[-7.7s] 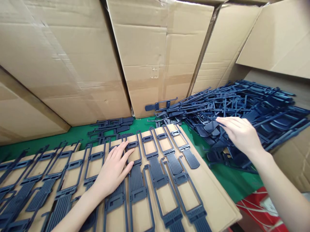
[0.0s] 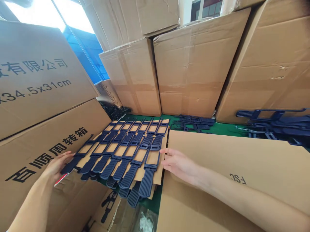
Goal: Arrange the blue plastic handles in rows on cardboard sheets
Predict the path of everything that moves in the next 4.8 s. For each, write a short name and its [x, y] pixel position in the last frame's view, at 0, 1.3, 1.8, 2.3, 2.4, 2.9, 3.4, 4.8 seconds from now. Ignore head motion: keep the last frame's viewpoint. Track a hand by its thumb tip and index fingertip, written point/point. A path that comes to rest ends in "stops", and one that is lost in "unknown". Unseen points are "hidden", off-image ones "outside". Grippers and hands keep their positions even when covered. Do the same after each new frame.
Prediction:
cardboard sheet with rows of handles: [124, 148] [169, 133] stops
cardboard sheet marked FSC: [232, 184] [232, 184] [232, 184] [232, 184] [232, 184] [231, 182] [230, 177] [251, 175]
left hand: [74, 155]/[73, 152] [97, 179]/[84, 181] [101, 172]/[92, 175] unknown
right hand: [163, 166]/[162, 152] [178, 184]/[166, 181] [218, 166]/[205, 157] [221, 159]/[211, 151] [222, 158]/[211, 150] outside outside unknown

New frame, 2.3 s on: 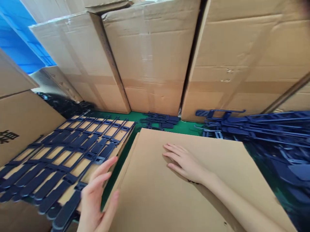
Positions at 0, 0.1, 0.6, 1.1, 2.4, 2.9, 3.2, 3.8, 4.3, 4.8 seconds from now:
cardboard sheet marked FSC: [189, 184] [189, 184] [184, 181] [182, 177] [189, 181] stops
blue plastic handle: hidden hidden hidden hidden hidden [177, 151] [165, 141] [173, 161] [143, 153] [139, 151]
right hand: [169, 165]/[163, 156] [169, 164]/[163, 155] [281, 202]/[270, 175] [286, 226]/[281, 204] unknown

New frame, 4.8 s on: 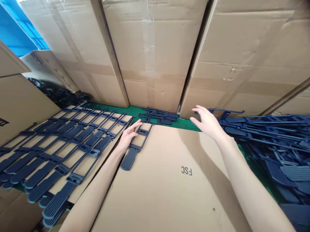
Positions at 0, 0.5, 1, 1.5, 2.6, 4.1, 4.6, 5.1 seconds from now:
blue plastic handle: [222, 114] [213, 119] [218, 120] [223, 120] [145, 164] [118, 208] [121, 202] [121, 199]
right hand: [191, 118]/[190, 111] [207, 118]/[205, 113] [206, 123]/[205, 121] [212, 127]/[212, 122] [166, 147]/[156, 149] [139, 175]/[130, 175] [139, 176]/[132, 171] [140, 173]/[133, 169]

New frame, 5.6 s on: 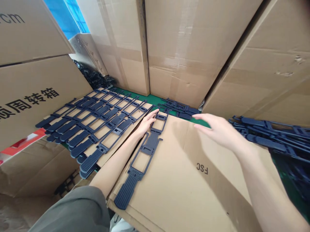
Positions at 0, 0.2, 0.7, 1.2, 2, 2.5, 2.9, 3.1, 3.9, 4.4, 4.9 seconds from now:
blue plastic handle: hidden hidden [266, 127] [286, 113] [187, 139] [188, 147] [186, 147] [187, 147] [183, 141] [173, 136] [170, 135]
right hand: [197, 126]/[193, 120] [225, 124]/[224, 121] [258, 127]/[260, 122] [278, 111]/[272, 110] [207, 131]/[203, 132] [196, 134]/[186, 128] [205, 129]/[196, 129] [206, 132]/[199, 133] [193, 150]/[185, 147] [185, 148]/[175, 140] [180, 144]/[171, 139]

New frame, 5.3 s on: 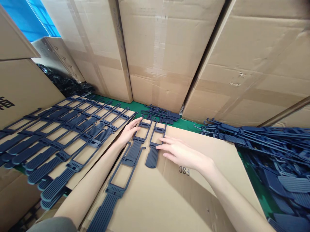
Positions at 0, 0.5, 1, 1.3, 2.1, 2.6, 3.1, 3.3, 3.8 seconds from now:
blue plastic handle: hidden hidden hidden hidden hidden hidden [237, 130] [240, 131] [277, 122]
right hand: [164, 153]/[157, 149] [164, 152]/[155, 148] [164, 155]/[155, 149] [156, 158]/[148, 152] [143, 175]/[138, 159] [162, 145]/[158, 138] [229, 130]/[234, 126] [231, 130]/[232, 127] [254, 119]/[250, 114]

